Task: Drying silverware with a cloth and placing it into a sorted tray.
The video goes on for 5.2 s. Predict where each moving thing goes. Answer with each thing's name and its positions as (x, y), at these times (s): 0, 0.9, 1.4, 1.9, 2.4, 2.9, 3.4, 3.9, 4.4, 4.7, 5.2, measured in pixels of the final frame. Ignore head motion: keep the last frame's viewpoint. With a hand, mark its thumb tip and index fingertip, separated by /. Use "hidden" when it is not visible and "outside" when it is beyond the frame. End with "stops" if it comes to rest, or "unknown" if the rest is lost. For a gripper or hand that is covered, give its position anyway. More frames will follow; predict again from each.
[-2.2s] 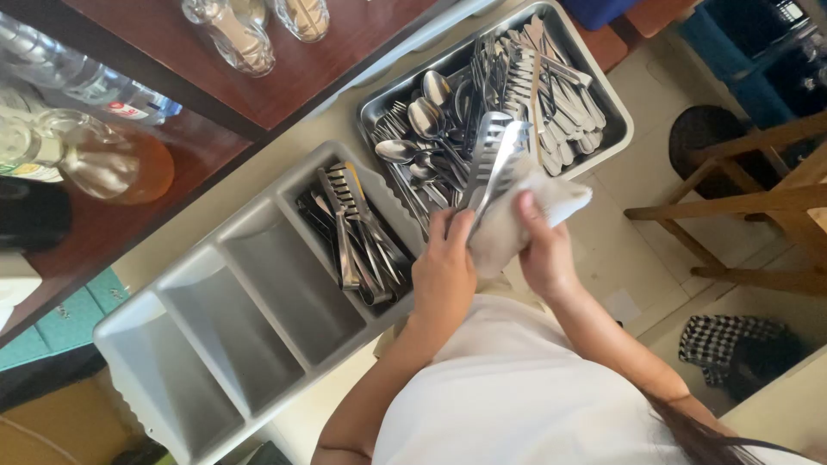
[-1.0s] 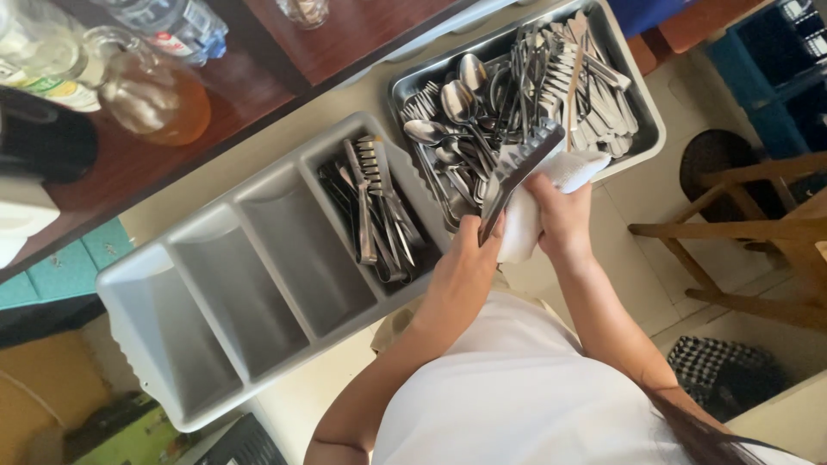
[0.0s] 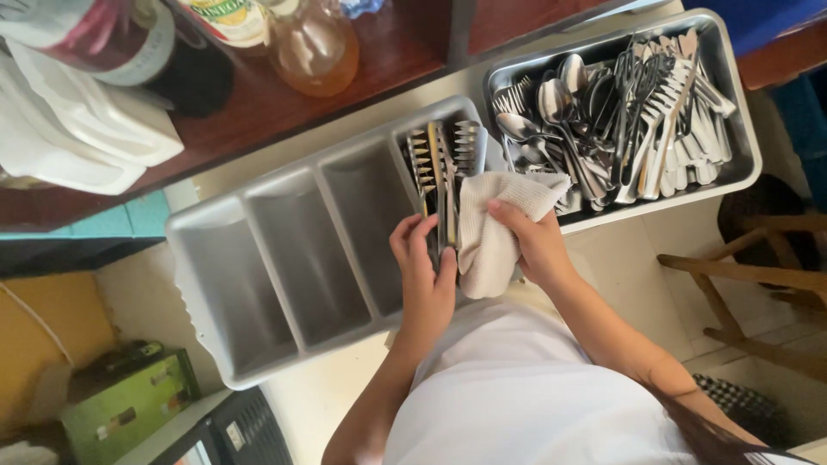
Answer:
white cloth: (498, 226) (531, 223) (576, 206) (735, 190) (740, 185) (698, 165) (695, 158) (681, 186) (659, 191) (686, 168) (626, 174)
toothed steel tongs: (455, 191) (489, 175) (522, 165) stops
toothed steel tongs: (659, 123) (659, 123) (659, 123) (659, 123) (631, 120) (640, 103) (647, 128) (658, 169) (651, 162) (612, 161) (674, 162)
left hand: (449, 251)/(435, 218) (477, 220)/(454, 180) (541, 217)/(554, 188) (631, 199)/(636, 179) (648, 181)/(620, 164) (645, 153)/(628, 155) (628, 178)/(639, 168) (606, 206)/(611, 184) (620, 212)/(612, 199) (594, 215)/(580, 206) (640, 214)/(625, 165)
right hand: (495, 205)/(491, 191) (555, 195)/(538, 192) (601, 182)/(580, 176) (798, 168)/(769, 155) (799, 153)/(764, 146) (742, 130)/(715, 130) (737, 130)/(707, 126) (676, 162)/(673, 141) (651, 168)/(655, 154) (716, 136)/(709, 128) (645, 175)/(645, 157)

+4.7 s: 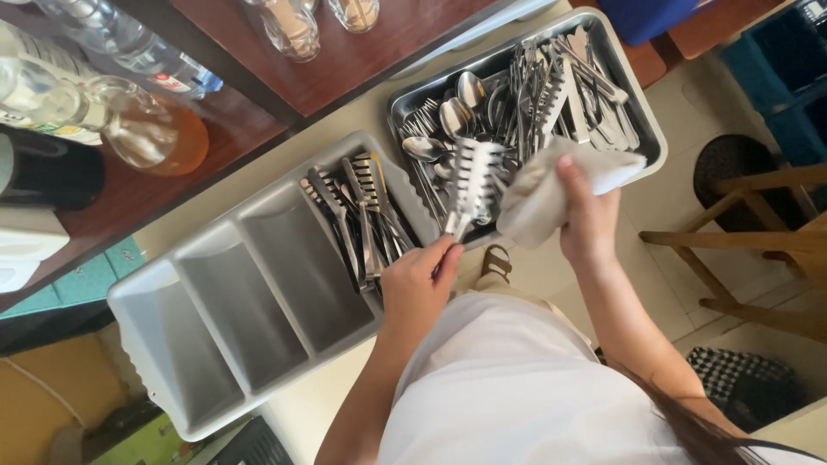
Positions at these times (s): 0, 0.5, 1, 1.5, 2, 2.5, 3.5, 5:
white cloth: (553, 191) (510, 197) (500, 220) (562, 204) (520, 224) (542, 193) (518, 169) (500, 211)
toothed steel tongs: (469, 196) (505, 201) (485, 195) (493, 205) (481, 222) (488, 209) (397, 218) (358, 220)
left hand: (459, 250)/(449, 241) (489, 251)/(457, 209) (465, 238)/(461, 224) (485, 260)/(468, 245) (474, 251)/(479, 254) (448, 251)/(464, 271) (404, 279)/(395, 245) (458, 259)/(447, 219)
right hand: (570, 161)/(573, 149) (526, 197)/(526, 179) (511, 186)/(505, 169) (597, 162)/(581, 147) (511, 216)/(515, 186) (556, 160)/(548, 146) (510, 154)/(515, 134) (520, 197)/(498, 188)

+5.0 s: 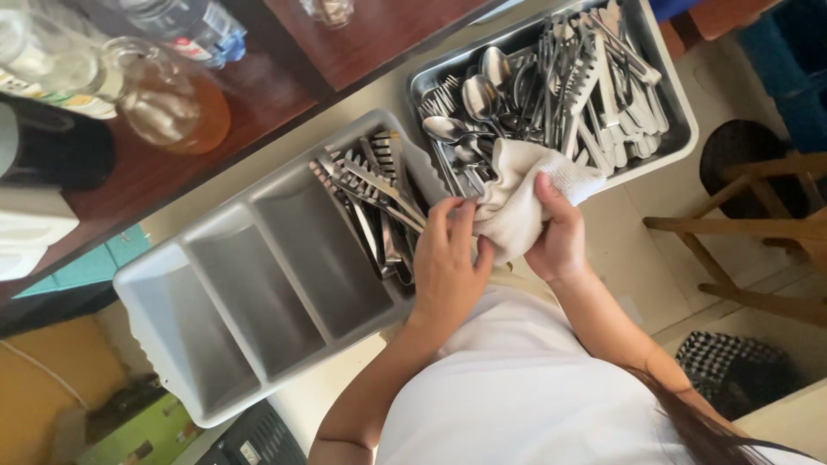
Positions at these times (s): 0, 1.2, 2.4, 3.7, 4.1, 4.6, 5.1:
white cloth: (523, 191) (642, 171) (624, 143) (547, 200) (548, 194) (511, 224) (506, 217)
toothed steel tongs: (578, 103) (578, 103) (560, 104) (540, 157) (526, 179) (457, 224) (442, 196)
left hand: (484, 241)/(474, 199) (565, 193)/(553, 158) (523, 149)/(515, 117) (503, 219)/(492, 194) (489, 222)/(484, 201) (439, 213)/(454, 189) (450, 208)/(476, 195)
right hand: (545, 176)/(520, 168) (672, 148)/(647, 138) (672, 108)/(626, 106) (543, 192)/(541, 171) (518, 194)/(516, 179) (488, 251)/(471, 225) (487, 227)/(480, 206)

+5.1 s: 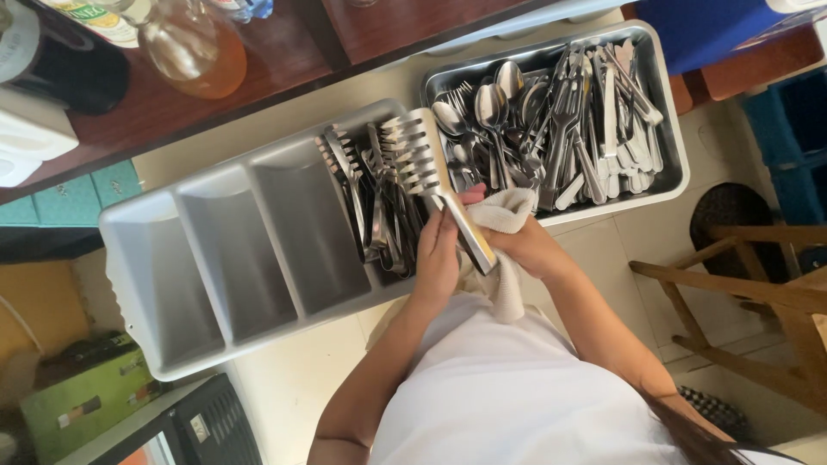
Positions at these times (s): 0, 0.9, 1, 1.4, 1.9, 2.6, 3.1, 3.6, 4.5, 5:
white cloth: (501, 226) (512, 213) (509, 207) (468, 222) (435, 233) (459, 229) (477, 236) (488, 231) (650, 184) (649, 162)
toothed steel tongs: (442, 194) (462, 234) (454, 236) (418, 212) (377, 237) (382, 202) (401, 190) stops
slotted steel serving tongs: hidden hidden hidden hidden hidden (582, 129) (582, 129) (582, 129) (582, 129) (561, 129)
left hand: (448, 207)/(476, 198) (442, 260)/(449, 284) (432, 263)/(442, 286) (393, 262)/(410, 268) (385, 278)/(386, 275) (383, 225)/(372, 221) (400, 216)/(377, 184) (430, 213)/(400, 177) (581, 208)/(576, 191) (572, 183)/(552, 155)
right hand: (481, 233)/(478, 211) (514, 192)/(513, 172) (512, 190)/(509, 169) (488, 200)/(464, 183) (417, 221)/(426, 198) (459, 210)/(471, 190) (478, 216)/(490, 202) (491, 209)/(499, 193) (687, 165)/(674, 151) (679, 142)/(657, 131)

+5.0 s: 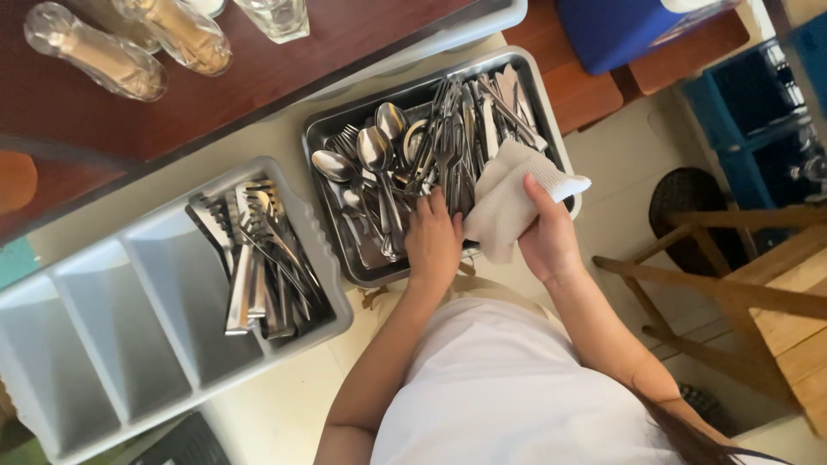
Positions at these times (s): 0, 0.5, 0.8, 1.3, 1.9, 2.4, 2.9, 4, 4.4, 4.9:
white cloth: (514, 196) (498, 190) (500, 186) (475, 183) (365, 236) (302, 271) (293, 285) (236, 321) (244, 327) (319, 282)
slotted steel serving tongs: (448, 161) (448, 174) (483, 206) (443, 219) (313, 237) (253, 287) (242, 321) (219, 286) (215, 287) (214, 277)
left hand: (459, 216)/(437, 189) (455, 227)/(450, 217) (464, 246)/(472, 249) (427, 271)/(434, 276) (328, 314)/(295, 276) (256, 361)/(249, 313) (211, 378)/(237, 374) (248, 335)/(242, 312) (243, 334)/(242, 309) (228, 331)/(221, 311)
right hand: (533, 178)/(521, 164) (525, 165)/(503, 159) (498, 175)/(494, 153) (480, 154)/(473, 138) (348, 240)/(346, 226) (286, 268)/(297, 238) (285, 263)/(287, 241) (218, 329)/(231, 304) (229, 334)/(239, 312) (328, 262)/(330, 246)

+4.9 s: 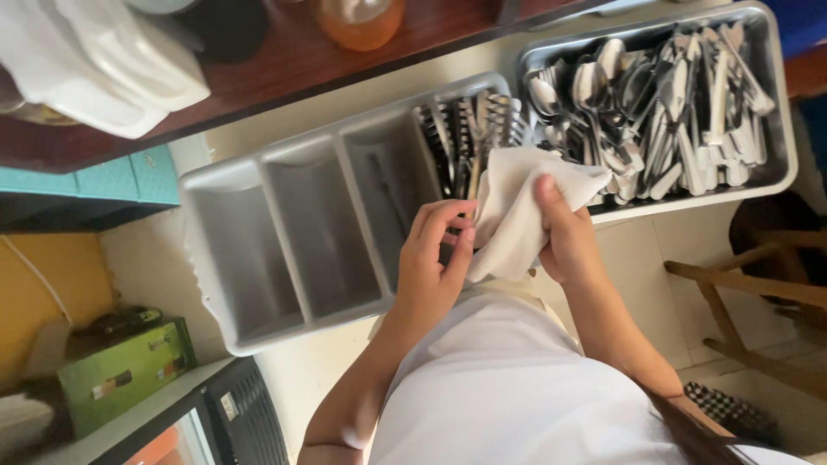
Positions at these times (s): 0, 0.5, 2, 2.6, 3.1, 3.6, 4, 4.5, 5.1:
white cloth: (519, 207) (656, 176) (698, 119) (618, 147) (597, 171) (562, 186) (496, 207) (523, 184) (519, 212)
slotted steel serving tongs: (625, 73) (625, 73) (622, 102) (576, 167) (544, 201) (519, 148) (470, 193) (475, 214) (484, 209)
left hand: (469, 229)/(473, 205) (633, 205)/(638, 184) (639, 146)/(627, 139) (589, 204)/(576, 215) (533, 239)/(521, 247) (474, 205)/(515, 173) (448, 262)/(447, 194) (448, 265)/(436, 234) (457, 265)/(445, 232)
right hand: (548, 182)/(532, 173) (683, 178)/(675, 155) (734, 98)/(702, 92) (626, 132)/(605, 122) (610, 142)/(597, 131) (607, 154)/(578, 136) (493, 198)/(487, 183) (521, 163)/(521, 149) (513, 186)/(516, 169)

